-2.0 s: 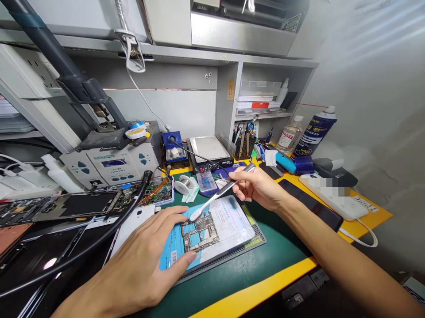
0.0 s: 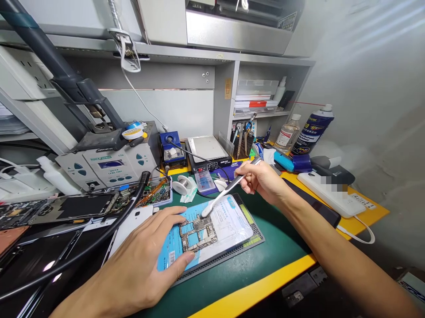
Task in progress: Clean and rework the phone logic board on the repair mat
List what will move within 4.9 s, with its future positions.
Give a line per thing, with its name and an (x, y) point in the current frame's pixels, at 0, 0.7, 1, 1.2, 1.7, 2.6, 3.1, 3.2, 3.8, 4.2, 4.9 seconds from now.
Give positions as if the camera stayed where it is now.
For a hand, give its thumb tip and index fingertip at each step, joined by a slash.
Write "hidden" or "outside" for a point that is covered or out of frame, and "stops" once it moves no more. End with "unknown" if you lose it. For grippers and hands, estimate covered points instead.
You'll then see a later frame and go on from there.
white toothbrush with black grip: (230, 187) (224, 192) (229, 190) (231, 188) (222, 193) (232, 188) (232, 187) (232, 187) (232, 187) (220, 194) (227, 191)
right hand: (235, 171)/(242, 175) (229, 175)/(238, 178) (233, 173)/(241, 178) (236, 172)/(242, 175) (228, 176)/(237, 180) (236, 172)/(242, 176) (237, 171)/(241, 175) (238, 171)/(242, 176) (236, 170)/(243, 175) (224, 177)/(235, 182) (230, 176)/(238, 180)

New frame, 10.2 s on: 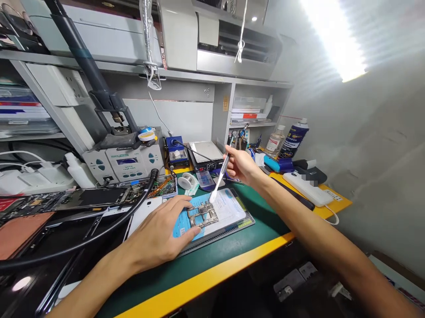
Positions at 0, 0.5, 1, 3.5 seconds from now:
white toothbrush with black grip: (221, 174) (213, 182) hidden (208, 179)
right hand: (221, 144)/(224, 157) (203, 148)/(209, 163) unknown

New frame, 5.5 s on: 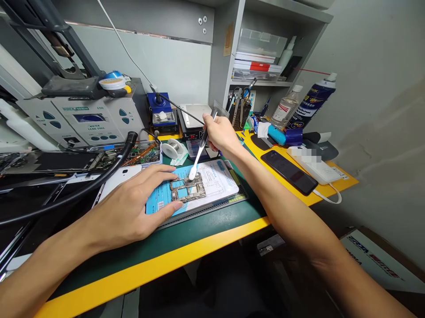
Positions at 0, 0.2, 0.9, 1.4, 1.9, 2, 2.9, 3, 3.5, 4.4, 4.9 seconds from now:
left hand: (180, 203)/(179, 178) (178, 204)/(179, 178) (178, 203)/(178, 178) (179, 203)/(178, 179) (178, 204)/(178, 178) (178, 204)/(179, 178) (179, 204)/(179, 178) (179, 204)/(178, 178) (178, 204)/(178, 180) (182, 214)/(179, 181) (181, 213)/(180, 181)

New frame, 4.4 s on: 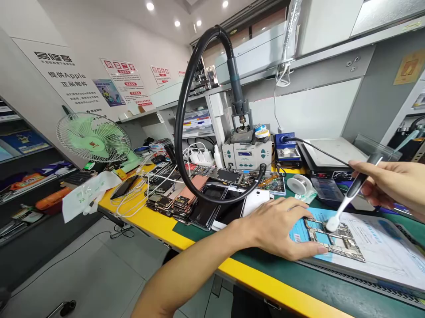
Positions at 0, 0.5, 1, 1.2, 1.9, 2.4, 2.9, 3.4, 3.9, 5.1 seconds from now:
left hand: (331, 259)/(318, 220) (331, 258)/(318, 220) (327, 255)/(317, 220) (323, 249)/(317, 219) (313, 242)/(312, 218) (310, 241)/(310, 217) (311, 242)/(310, 217) (313, 242)/(310, 218) (314, 243)/(311, 218) (317, 245)/(312, 219)
right hand: (343, 164)/(363, 187) (344, 164)/(363, 185) (344, 163)/(359, 180) (352, 164)/(361, 179) (349, 163)/(362, 180) (351, 162)/(362, 179) (351, 164)/(370, 182) (347, 164)/(368, 183) (352, 163)/(366, 178) (352, 163)/(369, 179)

